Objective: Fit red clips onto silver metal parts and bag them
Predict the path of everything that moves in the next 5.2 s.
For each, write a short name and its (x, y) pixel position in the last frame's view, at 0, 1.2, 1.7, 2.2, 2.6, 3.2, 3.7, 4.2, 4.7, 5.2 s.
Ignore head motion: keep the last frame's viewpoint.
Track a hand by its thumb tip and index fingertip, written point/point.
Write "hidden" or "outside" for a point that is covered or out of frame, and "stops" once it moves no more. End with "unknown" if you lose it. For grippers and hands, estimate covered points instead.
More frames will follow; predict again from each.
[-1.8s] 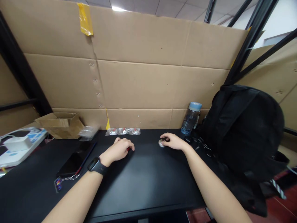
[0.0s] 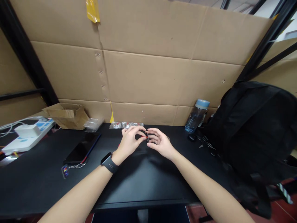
silver metal disc: (148, 137) (147, 138) (147, 138) (148, 138) (148, 138) (147, 140) (148, 143) (149, 144) (152, 146) (152, 146)
small red clip: (145, 137) (146, 138) (146, 137) (147, 138) (148, 138) (150, 139) (151, 141) (151, 143) (153, 144) (153, 144)
left hand: (145, 137)/(145, 131) (146, 139)/(145, 133) (145, 140)/(143, 132) (145, 138)/(144, 133) (144, 138)/(145, 133) (148, 144)/(149, 134) (150, 146)/(151, 136) (137, 135)/(139, 128) (129, 140)/(129, 140) (131, 139)/(129, 141)
right hand: (148, 145)/(149, 131) (147, 147)/(149, 133) (147, 146)/(148, 136) (150, 139)/(148, 139) (151, 139)/(150, 140) (152, 139)/(151, 140) (153, 141)/(152, 142) (153, 142)/(153, 143) (158, 139)/(157, 137) (164, 133)/(163, 131)

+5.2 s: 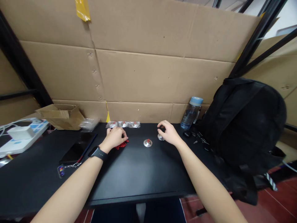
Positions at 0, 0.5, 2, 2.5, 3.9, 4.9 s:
silver metal disc: (161, 136) (161, 135) (161, 136) (160, 136) (146, 133) (144, 135)
small red clip: hidden hidden (133, 136) (134, 136) (141, 133) (142, 134)
left hand: (127, 137)/(125, 139) (124, 140)/(126, 138) (130, 135)/(130, 135) (133, 136)/(135, 137) (139, 133)/(140, 133) (141, 135)/(142, 135)
right hand: (160, 130)/(158, 128) (160, 129)/(159, 128) (162, 140)/(159, 136) (163, 140)/(159, 135) (148, 139)/(146, 131) (144, 143)/(149, 136)

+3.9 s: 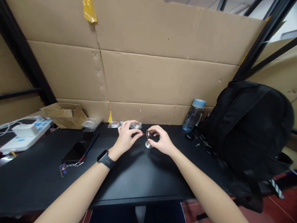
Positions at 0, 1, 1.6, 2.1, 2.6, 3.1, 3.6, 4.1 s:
silver metal disc: (148, 134) (146, 136) (145, 136) (146, 137) (144, 145) (152, 147) (154, 151) (154, 151)
small red clip: (142, 134) (144, 135) (143, 136) (147, 137) (147, 142) (153, 145) (155, 149) (155, 149)
left hand: (141, 134)/(142, 134) (143, 136)/(144, 136) (142, 135)/(143, 136) (142, 135)/(143, 135) (146, 146)/(146, 142) (133, 132)/(135, 132) (112, 127)/(108, 121) (96, 125)/(95, 120)
right hand: (150, 140)/(148, 132) (146, 144)/(151, 138) (146, 140)/(147, 138) (148, 139)/(147, 140) (148, 141)/(148, 143) (156, 144)/(156, 145) stops

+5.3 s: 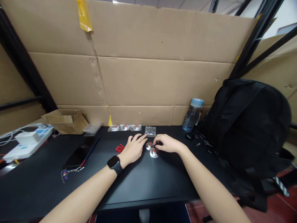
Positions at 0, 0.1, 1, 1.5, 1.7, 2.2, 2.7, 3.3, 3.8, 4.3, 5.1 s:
silver metal disc: (149, 146) (149, 146) (145, 147) (144, 148) (144, 145) (137, 132) (141, 134) (144, 135) (144, 137) (146, 130) (145, 137)
silver metal disc: (154, 153) (154, 153) (153, 153) (153, 152) (152, 150) (150, 132) (146, 134) (145, 135) (146, 137) (154, 155) (154, 155)
small red clip: (150, 144) (150, 144) (144, 146) (143, 146) (143, 144) (137, 133) (142, 135) (142, 135) (145, 133) (148, 130) (144, 138)
small red clip: (155, 151) (155, 151) (155, 151) (154, 150) (154, 149) (152, 132) (149, 134) (148, 135) (149, 137) (154, 155) (154, 155)
left hand: (140, 145)/(149, 139) (140, 144)/(148, 140) (144, 146)/(145, 149) (144, 144)/(144, 147) (143, 142)/(143, 144) (137, 133)/(137, 134) (142, 134)/(145, 135) (144, 135)/(144, 137) (144, 136)/(144, 139) (140, 134)/(141, 133) (144, 138)/(144, 139)
right hand: (157, 146)/(154, 146) (156, 146)/(152, 146) (156, 153)/(154, 153) (156, 150)/(156, 151) (155, 149)/(156, 150) (154, 132)/(153, 133) (151, 134)/(149, 135) (148, 138)/(147, 137) (148, 139)/(145, 132) (149, 137)/(150, 127) (146, 143)/(147, 132)

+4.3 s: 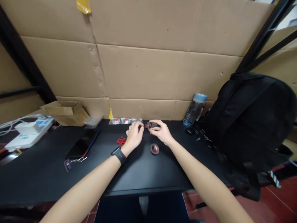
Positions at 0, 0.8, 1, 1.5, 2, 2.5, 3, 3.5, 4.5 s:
silver metal disc: (148, 125) (147, 132) (145, 131) (144, 131) (145, 133) (147, 132) (159, 127) (155, 137) (160, 138)
silver metal disc: (155, 149) (155, 149) (155, 149) (160, 143) (150, 130) (150, 132) (161, 127) (158, 137) (163, 138)
small red clip: (149, 125) (145, 133) (143, 132) (142, 132) (144, 132) (145, 133) hidden hidden hidden
small red clip: (155, 149) (155, 149) (156, 148) (160, 144) (152, 129) (151, 133) (162, 127) (157, 136) (162, 137)
small clear plastic bag: (154, 125) (154, 125) (154, 125) (154, 125) (154, 125) (154, 125) (154, 125) (154, 127) (151, 135)
left hand: (142, 129)/(142, 128) (145, 133)/(145, 134) (143, 132)/(143, 133) (142, 132)/(142, 133) (145, 133)/(145, 135) (144, 133)/(144, 134) (140, 131)/(141, 130) (139, 136)/(146, 132) (145, 148)/(151, 145)
right hand: (151, 132)/(151, 122) (147, 138)/(148, 127) (153, 152)/(150, 138) (157, 147)/(154, 143) (149, 134)/(154, 131) (148, 138)/(149, 127) (158, 132)/(155, 123) (155, 143)/(147, 130) (159, 144)/(155, 138)

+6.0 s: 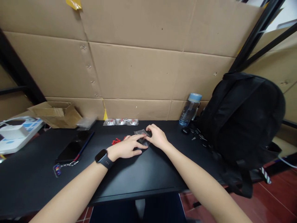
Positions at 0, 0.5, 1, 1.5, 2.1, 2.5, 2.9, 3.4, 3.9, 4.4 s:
silver metal disc: (148, 134) (144, 134) (143, 134) (142, 132) (143, 136) (142, 135) (143, 137) (142, 138) (143, 134) (145, 131)
silver metal disc: (149, 134) (144, 134) (144, 134) (143, 132) (143, 136) (143, 135) (143, 137) (142, 138) (143, 134) (145, 131)
left hand: (140, 152)/(148, 149) (132, 141)/(142, 138) (137, 137)/(137, 138) (136, 135)/(136, 131) (137, 137)/(141, 135) (137, 137)/(138, 138) (137, 137)/(137, 140) (138, 134)/(137, 137) (137, 133)/(137, 135) (125, 125)/(124, 128)
right hand: (146, 137)/(147, 132) (148, 132)/(147, 130) (148, 136)/(148, 137) (149, 134)/(149, 131) (150, 140)/(143, 135) (146, 134)/(144, 135) (146, 142)/(145, 128) (145, 140)/(141, 140) (150, 137)/(144, 135) (148, 133)/(147, 133)

